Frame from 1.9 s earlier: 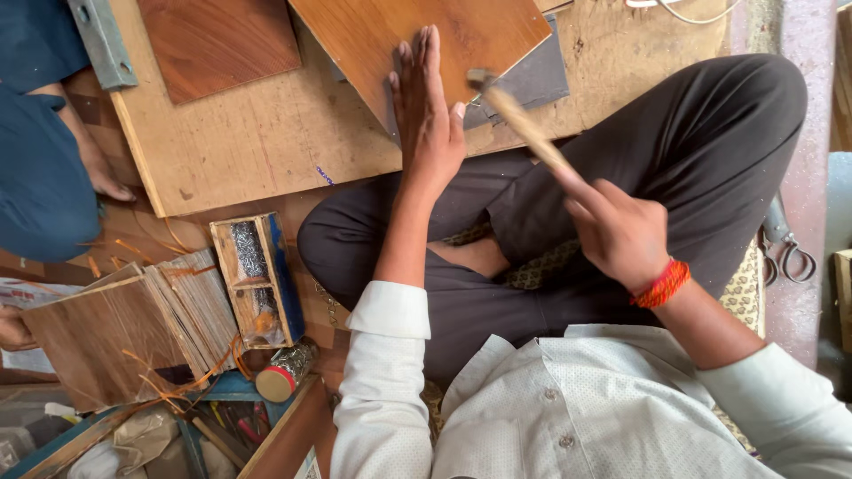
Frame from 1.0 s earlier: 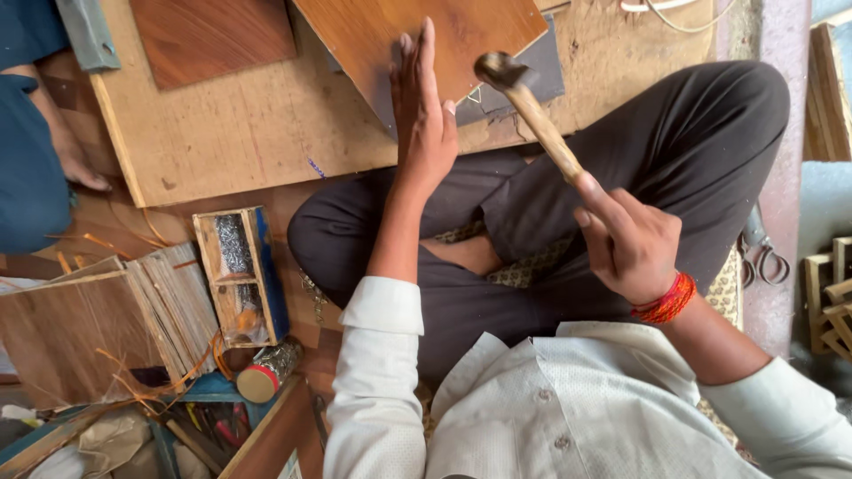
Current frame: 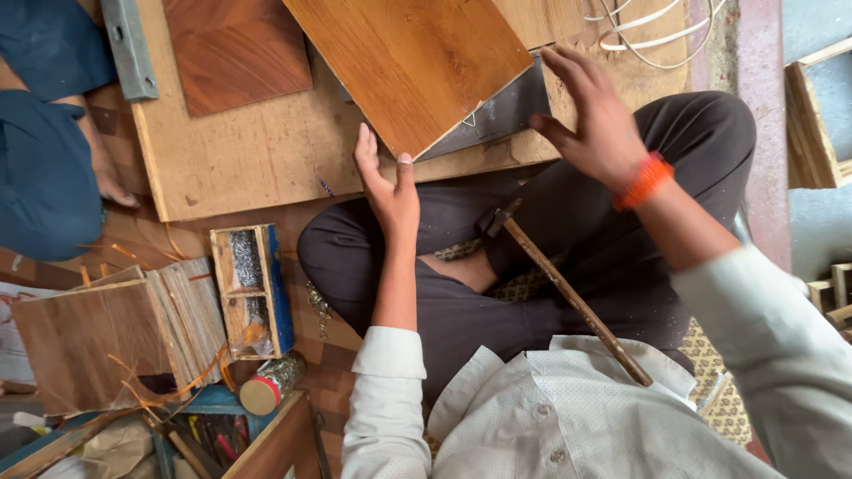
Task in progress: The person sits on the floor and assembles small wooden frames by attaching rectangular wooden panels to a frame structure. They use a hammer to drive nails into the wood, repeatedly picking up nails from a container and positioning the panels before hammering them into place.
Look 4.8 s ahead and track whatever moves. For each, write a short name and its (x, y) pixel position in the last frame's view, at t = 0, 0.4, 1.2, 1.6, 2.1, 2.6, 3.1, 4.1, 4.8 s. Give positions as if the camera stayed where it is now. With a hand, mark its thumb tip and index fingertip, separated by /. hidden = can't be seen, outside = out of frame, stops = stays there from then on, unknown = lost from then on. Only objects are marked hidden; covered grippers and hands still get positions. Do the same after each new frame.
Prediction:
wooden frame with orange-brown backing panel: (406, 56) (511, 9) outside outside outside outside hidden hidden hidden
open rectangular wooden frame: (828, 109) (828, 109) (828, 109) (828, 109) outside outside outside (492, 97) (411, 64)
left hand: (402, 153)/(363, 127) (545, 226)/(492, 143) (351, 160)/(342, 146) (362, 171)/(358, 160) (328, 184)/(316, 170) (414, 170)/(411, 152) (443, 128)/(448, 73) (302, 171)/(329, 170) (259, 146)/(271, 128)
right hand: (532, 120)/(546, 49) (533, 146)/(541, 104) outside (800, 238)/(831, 229) (849, 201)/outside outside outside (763, 28)/(712, 12) (645, 9)/(591, 1)

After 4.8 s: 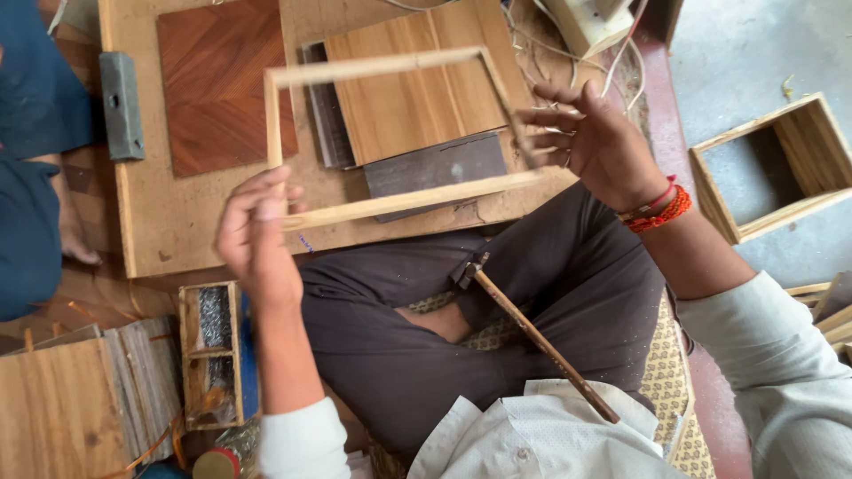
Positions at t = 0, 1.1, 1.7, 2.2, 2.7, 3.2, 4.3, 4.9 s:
open rectangular wooden frame: (399, 138) (412, 125) stops
light wood-grain panel: hidden (34, 421) (23, 420) (8, 406) (203, 265) (410, 115) (406, 126) (404, 120)
left hand: (266, 202)/(277, 187) (140, 386)/(84, 398) (101, 369)/(93, 315) (77, 346)/(77, 320) unknown

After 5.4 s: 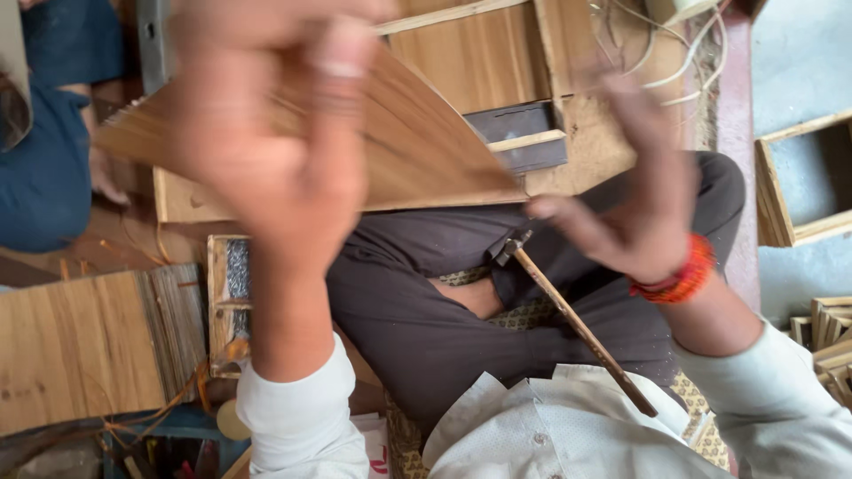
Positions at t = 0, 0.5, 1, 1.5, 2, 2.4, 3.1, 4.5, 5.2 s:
wooden-handled hammer: (574, 318) (574, 318) (574, 318) (574, 318) (574, 318) (574, 318) (574, 318) (589, 183) (603, 177)
light wood-grain panel: (366, 140) (455, 77) (461, 78) (445, 77) (427, 80) (423, 96) (430, 111) stops
left hand: (346, 40)/(343, 23) (381, 160)/(351, 115) (379, 173)/(370, 151) (370, 169)/(356, 148) (359, 165)/(345, 145) (363, 159)/(352, 142) (247, 279)/(244, 271) (521, 134)/(512, 119) (496, 136)/(508, 107)
right hand: (542, 194)/(617, 104) (551, 108)/(562, 61) (555, 145)/(549, 134) (545, 142)/(539, 134) (527, 137)/(524, 133) (541, 139)/(536, 134) (545, 140)/(534, 134) (601, 239)/(604, 199) (610, 229)/(619, 199)

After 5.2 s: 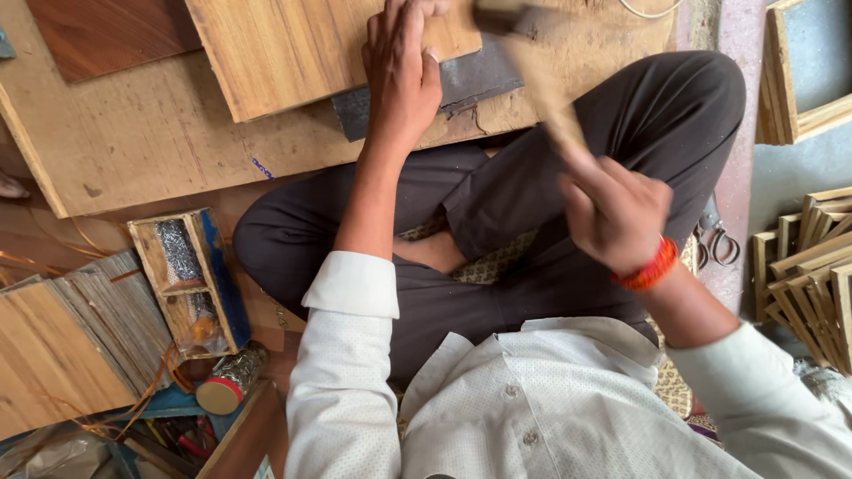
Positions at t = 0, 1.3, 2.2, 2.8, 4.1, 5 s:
wooden-handled hammer: (556, 113) (517, 118) (462, 122) (464, 107) (440, 126) (441, 115)
left hand: (433, 50)/(440, 9) (327, 100)/(302, 75) (209, 159)/(190, 147) (193, 245)/(188, 244) (361, 81)/(345, 79) (328, 85)/(311, 51)
right hand: (572, 173)/(578, 141) (538, 182)/(529, 131) (484, 183)/(471, 140) (486, 178)/(476, 137) (491, 189)/(464, 150) (499, 184)/(466, 148)

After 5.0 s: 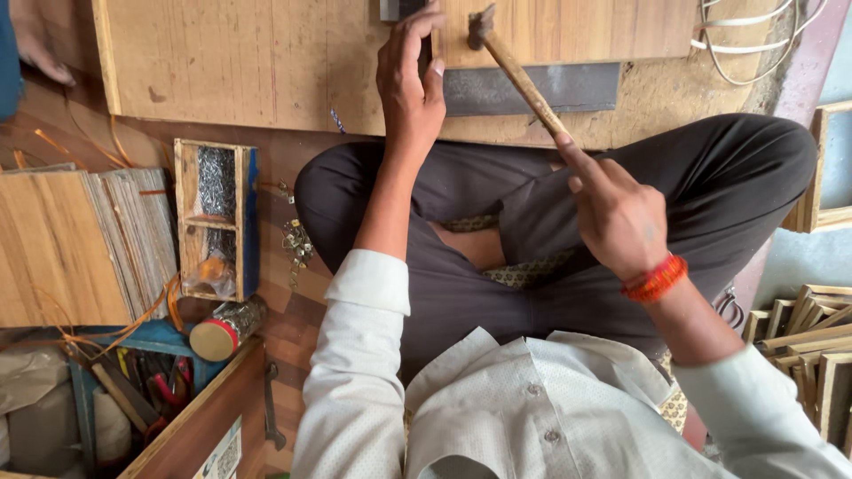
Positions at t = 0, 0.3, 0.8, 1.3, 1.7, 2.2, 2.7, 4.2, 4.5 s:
wooden-handled hammer: (545, 113) (544, 124) (571, 133) (758, 101) (716, 117) (600, 135) (586, 120) (598, 124) (574, 141)
left hand: (437, 59)/(441, 20) (434, 62)/(439, 21) (398, 79)/(397, 48) (229, 194)/(226, 186) (216, 187)/(210, 185) (443, 54)/(443, 49) (494, 51)/(483, 49) (441, 40)/outside (440, 43)/outside
right hand: (579, 192)/(567, 147) (583, 200)/(561, 151) (598, 203)/(594, 152) (729, 170)/(761, 124) (699, 186)/(723, 132) (609, 207)/(624, 161) (606, 199)/(613, 151) (609, 203)/(621, 164) (598, 209)/(598, 170)

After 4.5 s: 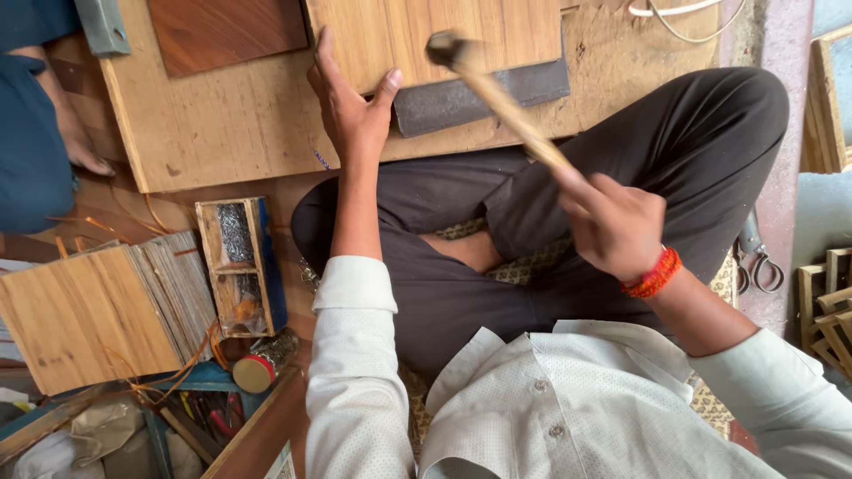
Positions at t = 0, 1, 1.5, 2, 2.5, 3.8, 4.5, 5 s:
wooden-handled hammer: (530, 137) (584, 267) (584, 267) (584, 267) (584, 267) (584, 267) (572, 250) (577, 123)
open rectangular wooden frame: hidden outside outside (412, 12) (418, 34) stops
light wood-grain panel: (433, 32) outside outside (411, 12) (416, 33) stops
left hand: (399, 73)/(321, 26) (276, 5)/outside (378, 55)/(352, 35) (367, 82)/(352, 58) (238, 236)/(239, 227) (341, 115)/(337, 104) (509, 61)/(498, 59) (513, 60)/(501, 56)
right hand: (571, 196)/(556, 161) (647, 139)/(673, 81) (560, 41)/outside (522, 68)/(520, 44) (521, 73)/(524, 50) (509, 82)/(509, 71) (574, 277)/(553, 205) (591, 191)/(598, 128)

